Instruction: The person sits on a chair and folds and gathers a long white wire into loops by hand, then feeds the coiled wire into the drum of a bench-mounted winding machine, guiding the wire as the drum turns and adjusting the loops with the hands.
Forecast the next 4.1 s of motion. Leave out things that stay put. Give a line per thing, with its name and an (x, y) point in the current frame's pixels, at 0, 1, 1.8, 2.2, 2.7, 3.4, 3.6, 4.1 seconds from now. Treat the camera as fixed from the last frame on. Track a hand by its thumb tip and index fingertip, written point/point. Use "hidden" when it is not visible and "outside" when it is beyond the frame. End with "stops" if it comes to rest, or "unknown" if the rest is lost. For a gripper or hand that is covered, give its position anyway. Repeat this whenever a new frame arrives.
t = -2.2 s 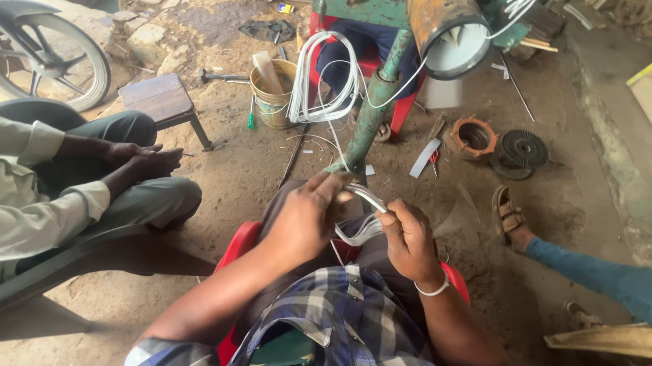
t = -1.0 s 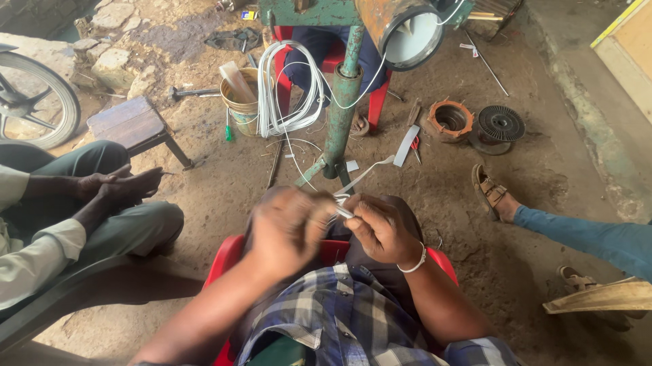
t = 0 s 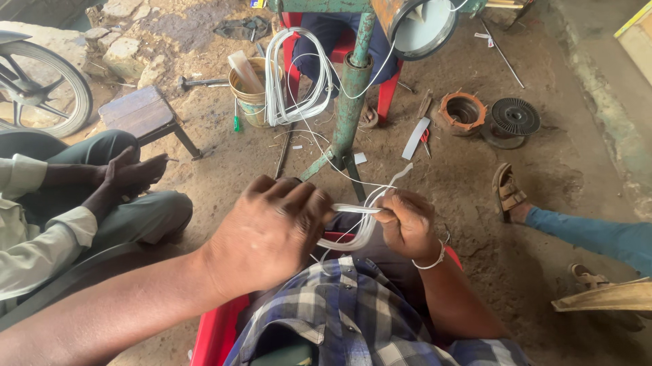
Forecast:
white wire coil: (351, 226) (338, 242) (336, 220) (320, 215) (332, 229) (305, 228) (283, 203) (301, 197)
left hand: (324, 224)/(319, 209) (319, 249)/(317, 224) (326, 218)/(321, 224) (331, 220)/(325, 218) (342, 253)/(366, 236) (323, 229)/(321, 185) (236, 193)/(233, 147) (274, 155)/(278, 129)
right hand: (375, 207)/(380, 209) (365, 234)/(358, 254) (357, 218)/(341, 217) (348, 222)/(338, 212) (349, 199)/(367, 171) (328, 219)/(334, 216) (361, 220)/(349, 191) (341, 225)/(346, 216)

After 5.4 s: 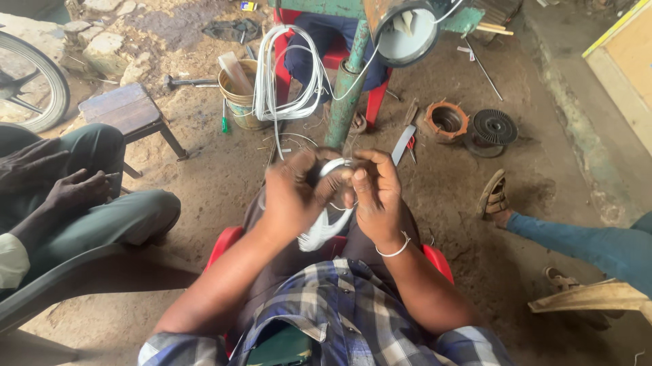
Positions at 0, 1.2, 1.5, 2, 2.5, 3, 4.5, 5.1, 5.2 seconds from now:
white wire coil: (326, 206) (339, 214) (344, 201) (310, 211) (321, 204) (330, 209) (332, 203) (347, 197) (350, 195)
left hand: (346, 171)/(338, 163) (330, 166)/(337, 179) (342, 179)/(344, 189) (362, 190)/(356, 186) (350, 194)/(353, 197) (329, 176)/(327, 175) (329, 164)/(330, 173) (349, 176)/(344, 188) (347, 178)/(347, 194)
right hand: (357, 173)/(356, 157) (354, 170)/(354, 166) (375, 177)/(353, 195) (344, 203)/(341, 196) (352, 201)/(338, 198) (335, 191)/(325, 200) (353, 156)/(348, 157) (363, 164)/(354, 169) (359, 170)/(357, 180)

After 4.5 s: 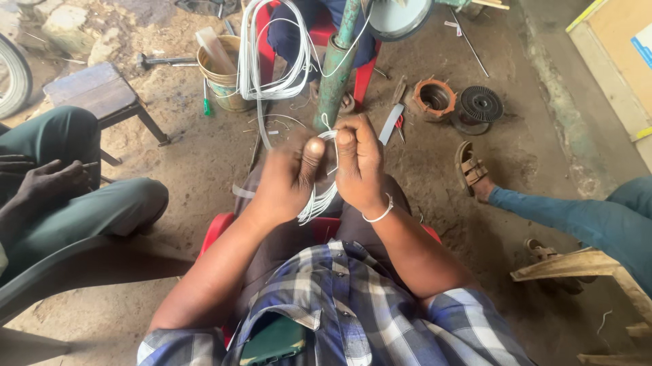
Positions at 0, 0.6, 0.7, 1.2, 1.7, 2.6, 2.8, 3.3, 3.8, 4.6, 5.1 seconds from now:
white wire coil: (322, 183) (337, 177) (340, 174) (346, 172) (354, 153) (373, 152) (374, 144) (365, 149) (357, 154) (329, 178) (321, 176)
left hand: (317, 142)/(319, 152) (339, 154)/(334, 167) (337, 156)/(337, 173) (343, 156)/(340, 167) (334, 163)/(329, 168) (319, 191)/(315, 182) (343, 214)/(301, 161) (314, 206)/(296, 164) (314, 200)/(303, 174) (330, 139)/(328, 140) (321, 141)/(322, 140)
right hand: (342, 132)/(337, 134) (353, 141)/(344, 147) (348, 147)/(346, 158) (371, 141)/(360, 153) (401, 115)/(386, 130) (452, 78)/(412, 89) (457, 86)/(422, 92) (443, 87)/(411, 108) (422, 82)/(404, 113) (341, 152)/(332, 142) (327, 154)/(314, 148)

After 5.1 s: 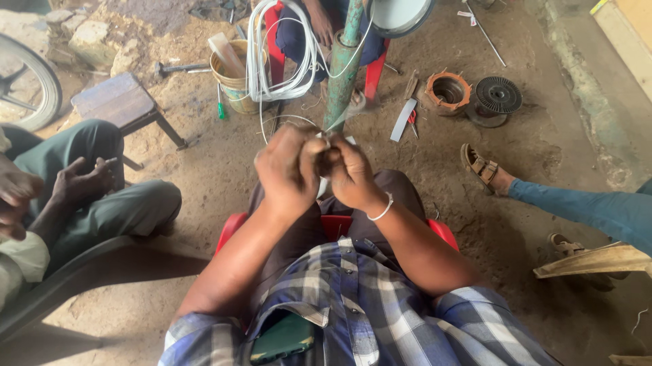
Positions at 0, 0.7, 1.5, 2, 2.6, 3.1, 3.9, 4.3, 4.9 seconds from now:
white wire coil: (324, 173) (290, 160) (331, 184) (332, 191) (334, 208) (345, 170) (364, 146) (382, 151) (350, 163)
left hand: (321, 139)/(322, 139) (254, 112)/(253, 107) (328, 144)/(333, 154) (334, 159)/(334, 166) (343, 181)/(351, 199) (341, 159)/(337, 167) (332, 180)/(329, 189) (326, 208)/(334, 214) (348, 145)/(352, 150)
right hand: (330, 151)/(318, 145) (310, 169)/(307, 162) (350, 136)/(345, 143) (348, 158)/(347, 160) (381, 155)/(362, 154) (378, 148)/(366, 159) (411, 105)/(397, 119) (456, 70)/(438, 103) (380, 133)/(369, 147)

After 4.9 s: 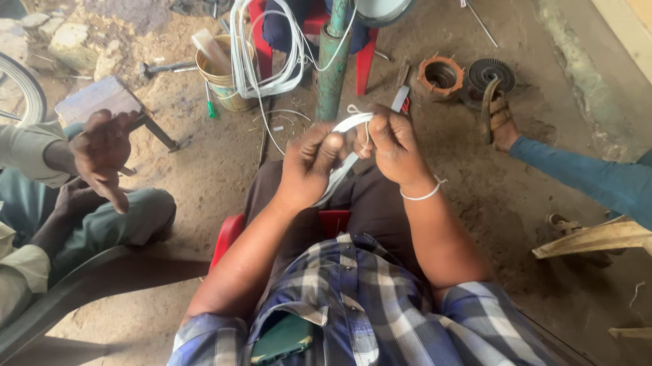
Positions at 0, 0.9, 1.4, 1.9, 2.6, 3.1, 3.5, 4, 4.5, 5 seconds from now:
white wire coil: (344, 155) (329, 187) (314, 187) (312, 168) (344, 183) (343, 174) (336, 204) (352, 192) (359, 199) (359, 191)
left hand: (341, 135)/(346, 140) (334, 138)/(328, 142) (290, 135)/(292, 136) (285, 135)/(286, 139) (343, 172)/(341, 172) (341, 174)/(337, 173) (334, 183)/(353, 188) (341, 187)/(352, 196) (347, 207)/(350, 202) (348, 206)/(355, 199)
right hand: (374, 120)/(364, 136) (339, 155)/(328, 152) (320, 164)/(319, 176) (322, 170)/(318, 170) (373, 164)/(372, 154) (363, 161)/(362, 148) (365, 176)/(357, 165) (366, 189)/(361, 183) (383, 192)/(378, 185) (373, 183)/(373, 169)

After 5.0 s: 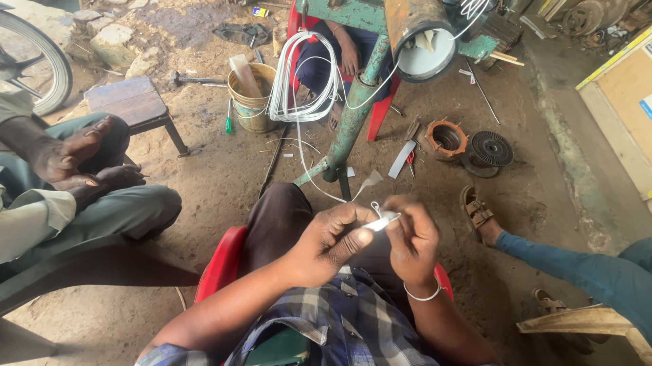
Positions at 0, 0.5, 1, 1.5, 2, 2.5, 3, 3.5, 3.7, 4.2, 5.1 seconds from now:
white wire coil: (377, 225) (375, 226) (377, 244) (368, 263) (370, 286) (397, 261) (360, 274) (357, 283) (352, 284) (353, 288) (355, 222)
left hand: (368, 236)/(374, 231) (368, 235)/(372, 230) (370, 250)/(371, 247) (356, 265)/(356, 262) (360, 299)/(361, 289) (380, 265)/(389, 270) (354, 279)/(355, 272) (349, 298)/(346, 287) (356, 300)/(350, 292) (346, 299)/(349, 289) (351, 226)/(352, 234)
right hand: (390, 220)/(391, 207) (391, 224)/(396, 215) (395, 239)/(390, 226) (383, 267)/(378, 261) (388, 286)/(389, 281) (411, 257)/(402, 253) (378, 275)/(376, 268) (372, 282)/(373, 281) (365, 289)/(367, 292) (366, 289)/(366, 287) (367, 223)/(355, 224)

